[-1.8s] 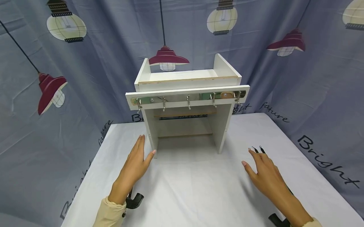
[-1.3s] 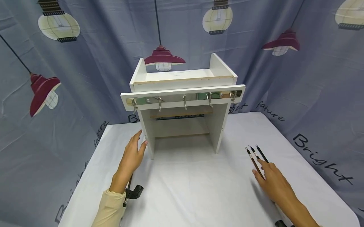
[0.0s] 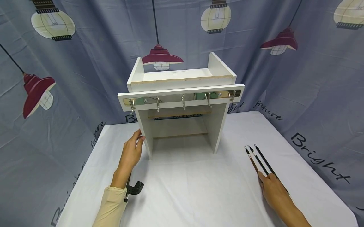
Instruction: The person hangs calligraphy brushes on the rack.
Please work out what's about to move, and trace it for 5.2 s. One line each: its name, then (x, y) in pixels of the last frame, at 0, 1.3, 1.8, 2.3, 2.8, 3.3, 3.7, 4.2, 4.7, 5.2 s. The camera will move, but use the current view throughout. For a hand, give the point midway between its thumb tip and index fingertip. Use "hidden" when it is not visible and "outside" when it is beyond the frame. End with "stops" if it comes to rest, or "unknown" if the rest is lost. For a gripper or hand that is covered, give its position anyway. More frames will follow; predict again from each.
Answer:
brown calligraphy brush: (259, 174) (263, 150) (255, 145) (251, 145) (247, 145) (241, 143) (234, 138) (229, 133) stops
right hand: (266, 177) (270, 161) (264, 158) (260, 158) (255, 157) (247, 154) (239, 151) (231, 142) (229, 140) (233, 144)

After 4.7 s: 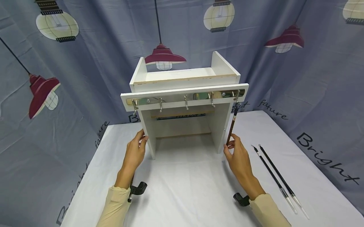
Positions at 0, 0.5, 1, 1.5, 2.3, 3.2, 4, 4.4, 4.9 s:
black calligraphy brush with white label: (272, 175) (272, 175) (272, 175) (272, 175) (272, 175) (271, 174) (272, 167) (272, 155) (272, 146)
right hand: (232, 140) (237, 144) (265, 163) (275, 174) (276, 174) (275, 173) (276, 170) (276, 160) (277, 154)

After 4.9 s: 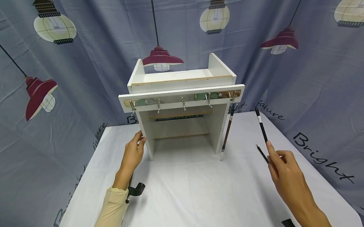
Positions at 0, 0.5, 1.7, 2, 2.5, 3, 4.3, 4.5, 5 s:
black calligraphy brush with white label: (268, 144) (253, 143) (232, 143) (232, 143) (229, 142) (226, 141) (210, 136) (209, 135) (207, 133)
right hand: (273, 153) (261, 154) (240, 153) (240, 153) (237, 152) (234, 152) (214, 145) (212, 143) (210, 141)

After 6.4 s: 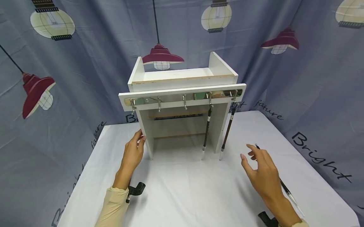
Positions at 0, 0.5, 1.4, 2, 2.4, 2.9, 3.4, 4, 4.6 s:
plain black calligraphy brush: (277, 175) (277, 175) (277, 175) (277, 173) (276, 172) (275, 172) (273, 170) (271, 154) (269, 146)
right hand: (250, 152) (278, 161) (277, 166) (276, 166) (276, 167) (276, 167) (274, 166) (273, 155) (270, 149)

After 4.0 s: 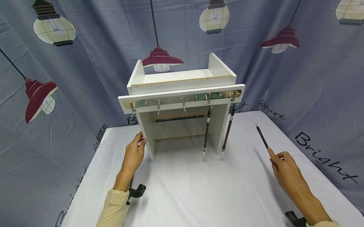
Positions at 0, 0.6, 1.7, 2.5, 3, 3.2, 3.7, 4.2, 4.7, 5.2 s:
plain black calligraphy brush: (271, 154) (267, 146) (225, 143) (206, 142) (205, 142) (205, 142) (203, 142) (201, 141) (194, 139) (189, 136)
right hand: (275, 156) (271, 150) (232, 153) (214, 151) (212, 150) (212, 150) (211, 149) (208, 148) (200, 148) (193, 142)

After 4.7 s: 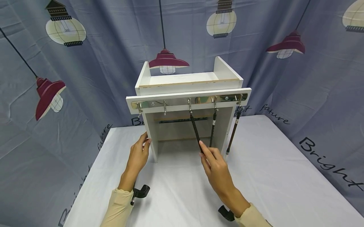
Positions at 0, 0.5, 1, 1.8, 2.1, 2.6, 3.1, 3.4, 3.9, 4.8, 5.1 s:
plain black calligraphy brush: (199, 141) (193, 138) (192, 137) stops
right hand: (205, 150) (198, 144) (195, 144) (215, 145) (249, 133) (242, 129) (233, 129) (233, 130) (231, 132) stops

